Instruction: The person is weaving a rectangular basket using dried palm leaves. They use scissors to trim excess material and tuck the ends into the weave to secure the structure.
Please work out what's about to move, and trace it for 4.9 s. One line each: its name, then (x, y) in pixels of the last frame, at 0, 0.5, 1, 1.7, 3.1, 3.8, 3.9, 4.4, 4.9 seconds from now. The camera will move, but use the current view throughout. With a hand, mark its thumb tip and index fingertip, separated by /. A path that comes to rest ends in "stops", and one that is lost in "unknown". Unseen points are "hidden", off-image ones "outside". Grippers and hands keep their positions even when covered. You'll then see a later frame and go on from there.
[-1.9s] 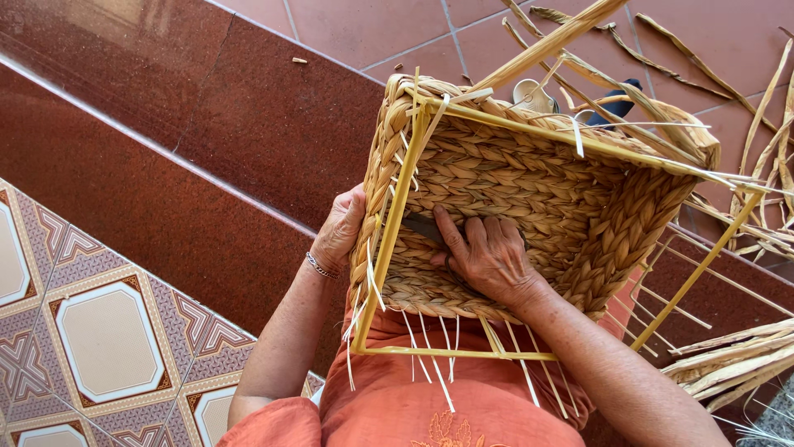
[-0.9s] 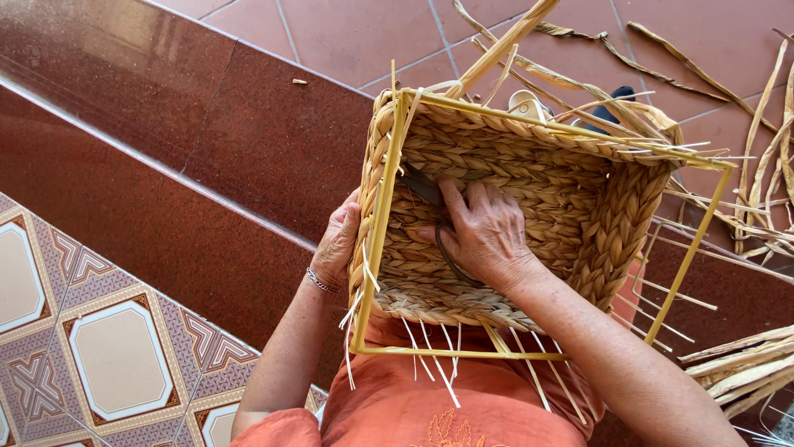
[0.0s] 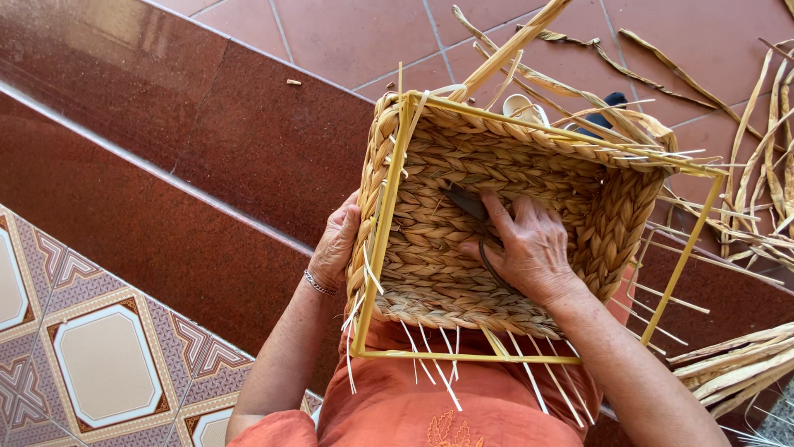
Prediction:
woven rectangular basket with yellow frame: (509, 220) (509, 218) (509, 219) (511, 219) (508, 219) (504, 220) (504, 221) (501, 233) (488, 249)
dark metal scissors: (486, 223) (461, 215) (472, 222) (456, 217) (515, 224) (485, 186) (481, 185) (477, 181) (456, 212)
left hand: (352, 207)/(377, 185) (352, 206)/(377, 185) (354, 208)/(379, 185) (356, 206)/(381, 186) (357, 206)/(383, 186) (361, 203)/(381, 183) (363, 198)/(382, 165) (368, 116)/(412, 121) (338, 158)/(384, 148)
right hand: (464, 249)/(486, 192) (442, 240)/(457, 184) (452, 244)/(468, 189) (442, 234)/(455, 184) (480, 227)/(499, 213) (467, 203)/(486, 149) (466, 202)/(485, 149) (459, 198)/(486, 147) (439, 228)/(456, 178)

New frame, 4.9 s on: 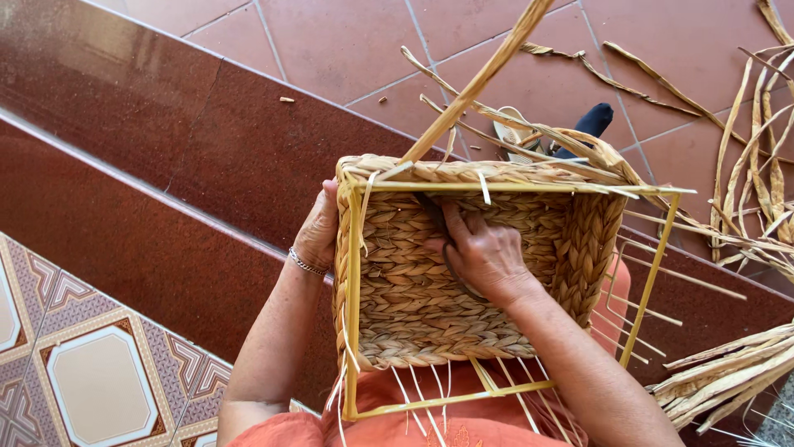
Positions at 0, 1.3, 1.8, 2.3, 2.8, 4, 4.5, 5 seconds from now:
dark metal scissors: (447, 230) (453, 213) (445, 242) (447, 231) (442, 248) (417, 216) (422, 220) (414, 214)
left hand: (328, 181)/(374, 168) (331, 181)/(376, 164) (335, 177)/(380, 170) (332, 176)/(380, 168) (328, 175)/(378, 167) (346, 171)/(359, 157) (356, 166)/(353, 158) (345, 169)/(352, 157)
right hand: (430, 246)/(445, 196) (437, 230)/(454, 179) (431, 253)/(443, 208) (425, 248)/(438, 200) (425, 258)/(410, 218) (408, 235)/(415, 179) (417, 240)/(423, 185) (407, 228)/(414, 174)

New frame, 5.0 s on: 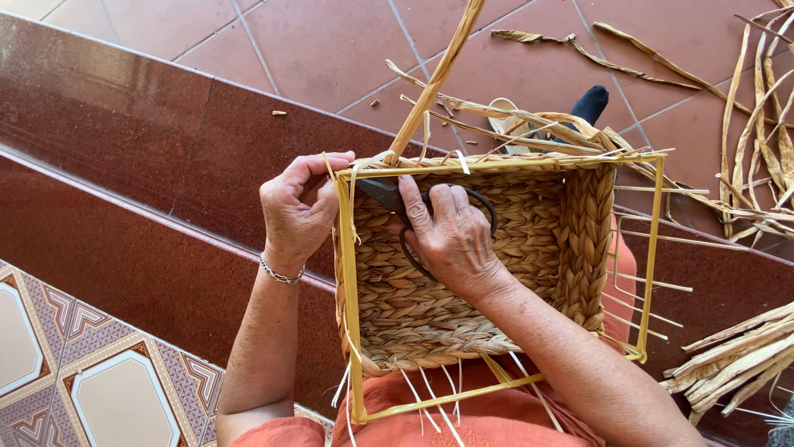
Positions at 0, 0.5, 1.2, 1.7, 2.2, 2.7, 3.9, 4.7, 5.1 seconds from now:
dark metal scissors: (409, 214) (399, 217) (390, 219) (466, 265) (486, 234) (479, 227) (398, 265) (439, 292) (503, 328)
left hand: (337, 174)/(342, 162) (338, 177)/(328, 171) (338, 177)/(328, 173) (351, 172)/(349, 159) (351, 166)/(351, 154) (361, 183)/(366, 161) (322, 225)/(309, 173) (342, 226)/(323, 173) (342, 238)/(315, 192)
right hand: (405, 228)/(405, 174) (393, 232)/(399, 176) (363, 243)/(397, 181) (444, 279)/(463, 241) (465, 251)/(490, 203) (462, 235)/(487, 187) (386, 289)/(386, 235) (428, 315)/(425, 260) (492, 364)/(479, 294)

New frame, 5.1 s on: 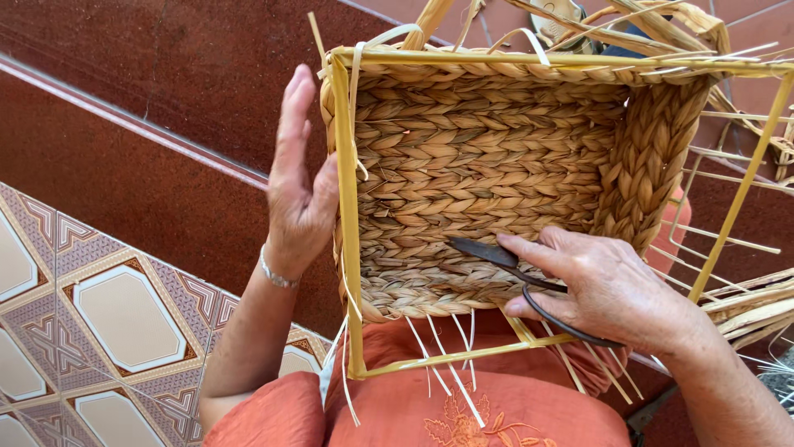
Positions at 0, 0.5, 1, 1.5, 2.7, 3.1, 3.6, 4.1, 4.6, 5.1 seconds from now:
woven rectangular basket with yellow frame: (502, 192) (510, 190) (505, 191) (504, 192) (505, 194) (500, 193) (474, 197) (480, 194) (477, 187) (471, 184)
dark metal scissors: (521, 271) (528, 304) (521, 304) (522, 301) (535, 300) (517, 311) (498, 300) (506, 305) (518, 282) (515, 271)
left hand: (337, 157)/(301, 93) (354, 306)/(345, 270) (356, 317)/(349, 292) (357, 320)/(350, 295) (355, 314)/(347, 292) (440, 311)/(447, 288) (401, 291)/(400, 280) (429, 281)/(426, 277) (420, 269)/(424, 246) (429, 266)/(430, 263)
right hand: (503, 309)/(497, 231) (528, 325)/(497, 277) (514, 329)/(499, 280) (521, 342)/(504, 270) (534, 338)/(518, 267) (501, 337)/(493, 275) (489, 335)/(476, 271) (496, 335)/(480, 278) (502, 313)/(495, 257) (497, 301)/(501, 238)

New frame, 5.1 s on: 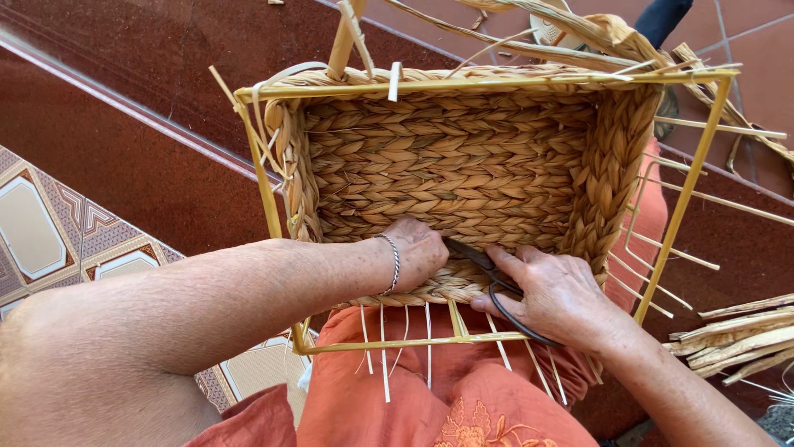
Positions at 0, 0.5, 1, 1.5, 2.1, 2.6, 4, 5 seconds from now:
woven rectangular basket with yellow frame: (462, 189) (461, 186) (455, 186) (488, 173) (494, 174) (495, 169) (492, 173) (486, 181)
dark metal scissors: (496, 276) (508, 276) (505, 274) (490, 275) (482, 270) (487, 275) (483, 275) (420, 287)
small trimmed leaf scrap: hidden hidden (313, 121) (276, 52) stops
left hand: (418, 268)/(420, 266) (428, 234)/(430, 219) (277, 179)/(293, 154) (315, 204)/(349, 207) (319, 237)/(361, 232) (320, 240)/(364, 231) (320, 241)/(366, 232) (307, 242)/(368, 233)
right hand: (475, 304)/(486, 243) (491, 311)/(492, 248) (490, 298)/(486, 239) (497, 291)/(453, 254) (486, 286)/(451, 249) (490, 291)/(456, 252) (482, 290)/(451, 250) (423, 299)/(390, 265)

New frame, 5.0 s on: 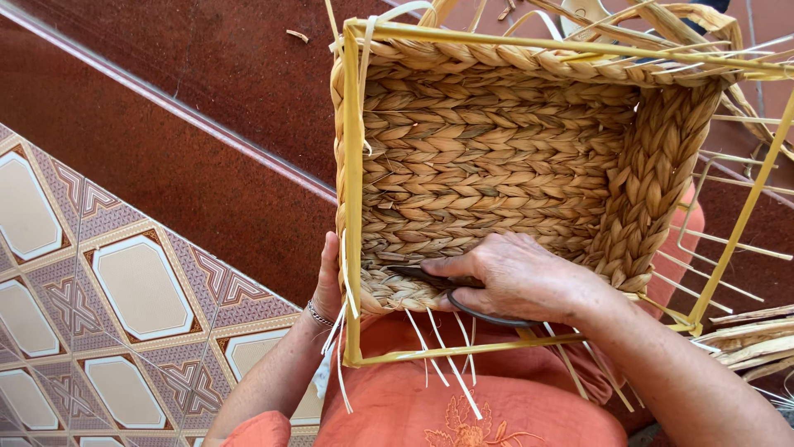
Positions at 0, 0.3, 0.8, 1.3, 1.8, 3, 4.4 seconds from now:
woven rectangular basket with yellow frame: (511, 178) (514, 178) (509, 184) (514, 189) (517, 182) (527, 180) (495, 194)
dark metal scissors: (449, 284) (477, 246) (422, 278) (414, 279) (467, 247) (455, 206) outside
left hand: (327, 233)/(386, 226) (331, 232)/(386, 225) (330, 234)/(383, 227) (330, 234)/(392, 230) (330, 216)/(364, 187) (346, 201)/(388, 195) (336, 198)/(368, 215)
right hand: (453, 297)/(417, 261) (459, 270)/(443, 214) (419, 294)/(395, 258) (406, 291)/(386, 257) (457, 267)/(448, 216) (480, 218)/(434, 177) outside

